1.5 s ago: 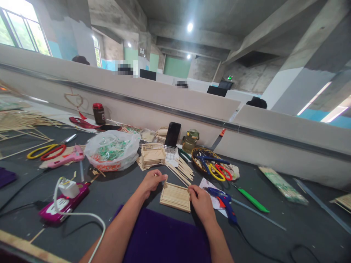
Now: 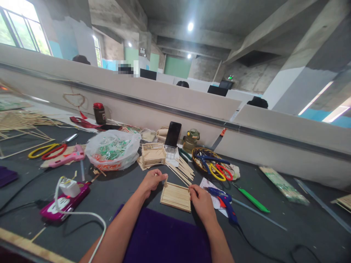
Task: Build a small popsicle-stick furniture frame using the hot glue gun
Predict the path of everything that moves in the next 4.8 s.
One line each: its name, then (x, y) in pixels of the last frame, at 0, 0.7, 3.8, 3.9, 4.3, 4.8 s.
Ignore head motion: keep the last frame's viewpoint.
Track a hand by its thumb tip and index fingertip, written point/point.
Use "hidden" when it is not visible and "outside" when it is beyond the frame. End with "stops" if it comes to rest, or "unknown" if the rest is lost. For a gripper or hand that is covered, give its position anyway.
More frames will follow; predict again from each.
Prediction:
left hand: (168, 174)/(160, 177) (157, 165)/(155, 169) (161, 181)/(169, 176) (160, 181)/(169, 176) (161, 180)/(170, 176) (160, 165)/(163, 162)
right hand: (193, 189)/(188, 189) (181, 174)/(174, 168) unknown

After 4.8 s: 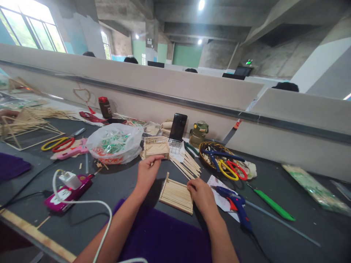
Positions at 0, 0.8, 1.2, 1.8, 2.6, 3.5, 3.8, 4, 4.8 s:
short wooden stick piece: hidden hidden hidden hidden hidden (187, 184) (197, 185) (195, 186) (194, 187)
left hand: (159, 160)/(164, 158) (160, 173)/(168, 173) (161, 174)/(169, 173) (161, 174)/(169, 174) (154, 157)/(175, 163) (184, 185)/(183, 194) (176, 175)/(177, 178) (159, 161)/(160, 162) (158, 160)/(159, 161)
right hand: (191, 187)/(187, 189) (197, 182)/(191, 179) (196, 183)/(190, 180) (196, 182)/(190, 179) (173, 183)/(169, 175) (188, 185)/(187, 183) (201, 181)/(200, 183) (199, 183)/(198, 185) (197, 184)/(196, 187)

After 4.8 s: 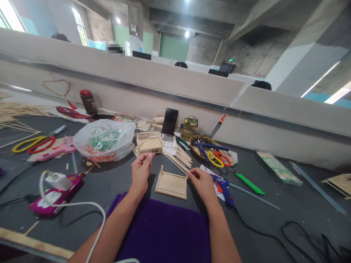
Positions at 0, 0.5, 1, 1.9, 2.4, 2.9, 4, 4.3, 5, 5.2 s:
left hand: (153, 155)/(154, 155) (154, 155)/(155, 156) (155, 154)/(155, 156) (160, 173)/(156, 177) (171, 172)/(169, 176) (160, 158)/(159, 162) (159, 158)/(158, 162) (158, 157)/(157, 161) (178, 171)/(182, 171) (181, 178)/(186, 175)

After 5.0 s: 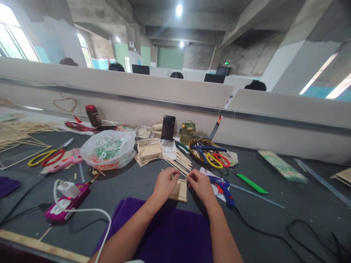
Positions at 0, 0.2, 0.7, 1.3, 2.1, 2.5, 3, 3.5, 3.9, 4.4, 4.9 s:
wooden stick base panel: (177, 190) (171, 188) (169, 186) (168, 177) stops
short wooden stick piece: (186, 178) (186, 178) (186, 180) (180, 182) (173, 184) (171, 185) stops
left hand: (177, 175)/(181, 174) (181, 181)/(186, 178) (179, 185)/(184, 182) (178, 193)/(178, 191) (172, 187)/(173, 187) (173, 189)/(175, 188) (171, 189)/(174, 187) (173, 188)/(175, 188) (173, 187)/(178, 184) (172, 186)/(176, 185) (174, 187)/(174, 187)
right hand: (189, 178)/(189, 180) (190, 178)/(189, 181) (189, 180)/(188, 183) (186, 181)/(187, 184) (176, 185)/(177, 187) (176, 186)/(176, 188) (177, 195)/(174, 189) (176, 192)/(173, 187) (178, 190)/(175, 190) (175, 189)/(175, 189) (178, 189)/(176, 188)

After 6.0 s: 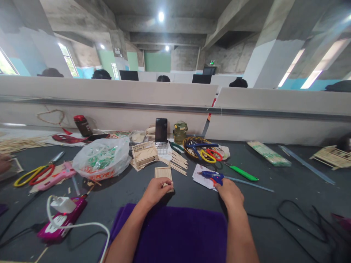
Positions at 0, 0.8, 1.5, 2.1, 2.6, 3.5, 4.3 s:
blue hot glue gun: (216, 178) (213, 173) (201, 173) (192, 178) (188, 176) (190, 174) (190, 174)
short wooden stick piece: (167, 185) (166, 185) (166, 185) (165, 176) (160, 176) (161, 173) (157, 171)
left hand: (172, 187)/(172, 188) (172, 186)/(172, 188) (172, 187)/(173, 188) (169, 178)/(168, 176) (160, 172)/(159, 176) (162, 175)/(164, 172) (157, 170)/(158, 170)
right hand: (218, 184)/(221, 184) (219, 179)/(219, 176) (199, 179)/(200, 172) (190, 184)/(192, 178) (187, 183)/(190, 174) (188, 181)/(190, 176) (189, 181)/(191, 178)

